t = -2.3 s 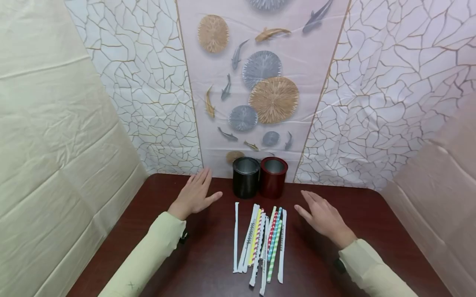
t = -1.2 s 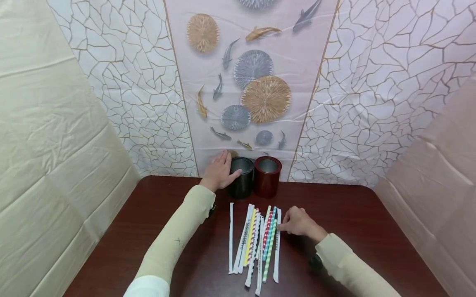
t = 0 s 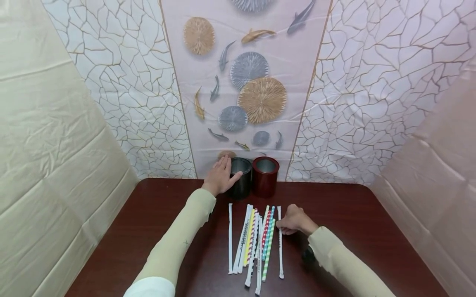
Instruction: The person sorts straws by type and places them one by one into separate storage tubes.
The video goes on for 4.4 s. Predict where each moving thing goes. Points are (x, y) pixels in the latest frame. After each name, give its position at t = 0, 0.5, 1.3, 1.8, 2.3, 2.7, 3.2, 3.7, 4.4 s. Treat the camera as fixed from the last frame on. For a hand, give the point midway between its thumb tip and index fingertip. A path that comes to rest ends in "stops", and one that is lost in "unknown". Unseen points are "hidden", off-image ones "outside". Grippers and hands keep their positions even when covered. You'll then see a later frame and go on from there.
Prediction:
white paper-wrapped straw with print: (280, 242) (283, 231) (278, 173) (263, 143) (250, 146) (246, 168) stops
right hand: (284, 226) (287, 214) (285, 160) (270, 137) (256, 141) (256, 146) (268, 161) (272, 190) (267, 231)

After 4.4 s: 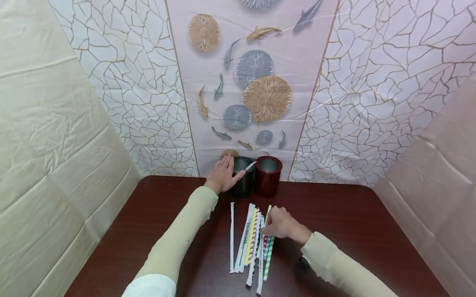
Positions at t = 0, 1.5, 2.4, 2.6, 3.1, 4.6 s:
white paper-wrapped straw with print: (261, 255) (267, 247) (266, 200) (265, 183) (255, 154) (248, 168)
right hand: (269, 231) (267, 230) (269, 186) (270, 173) (262, 149) (258, 141)

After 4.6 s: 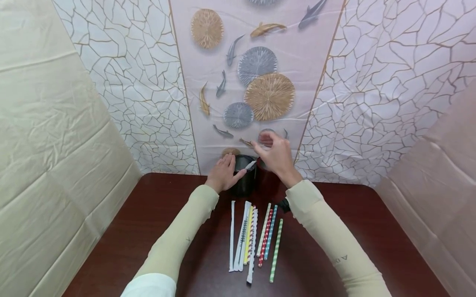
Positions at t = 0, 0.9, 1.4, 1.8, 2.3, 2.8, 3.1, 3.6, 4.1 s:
white paper-wrapped straw: (253, 246) (253, 246) (253, 246) (253, 246) (253, 246) (253, 246) (255, 244) (255, 237) (256, 223)
right hand: (260, 140) (263, 178) (262, 205) (262, 221) (260, 229) (259, 229) (260, 228) (259, 219) (259, 204)

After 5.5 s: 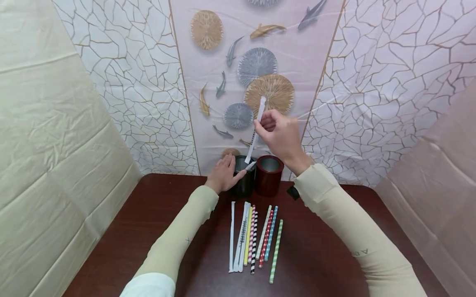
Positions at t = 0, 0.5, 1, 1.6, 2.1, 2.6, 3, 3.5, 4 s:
white paper-wrapped straw: (255, 130) (253, 134) (241, 166) stops
right hand: (262, 121) (259, 126) (253, 134) (255, 144) (249, 170) (244, 190) (239, 207) (236, 220) (236, 224)

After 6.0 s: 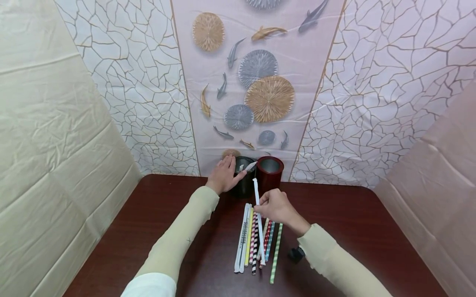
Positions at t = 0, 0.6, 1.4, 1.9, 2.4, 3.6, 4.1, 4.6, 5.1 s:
plain white paper-wrapped straw: (260, 221) (270, 186) (264, 126) (258, 124) (251, 138) (250, 164) (250, 164) (250, 164) hidden
right hand: (261, 207) (273, 174) (270, 124) (264, 122) (257, 132) (266, 149) (263, 167) (257, 189) (250, 216)

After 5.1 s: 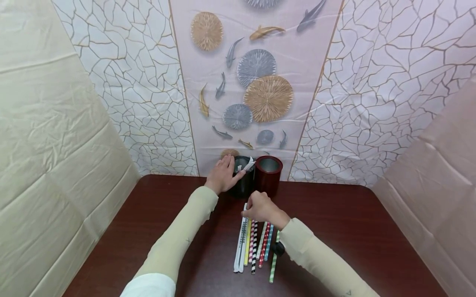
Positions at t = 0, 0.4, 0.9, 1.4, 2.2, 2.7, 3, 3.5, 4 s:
thin white paper-wrapped straw: (241, 238) (241, 238) (240, 236) (241, 236) (251, 231) (260, 223) (265, 212) (269, 183) (266, 148)
right hand: (250, 215) (247, 221) (245, 222) (246, 221) (254, 219) (262, 211) (266, 201) (272, 175) (271, 146)

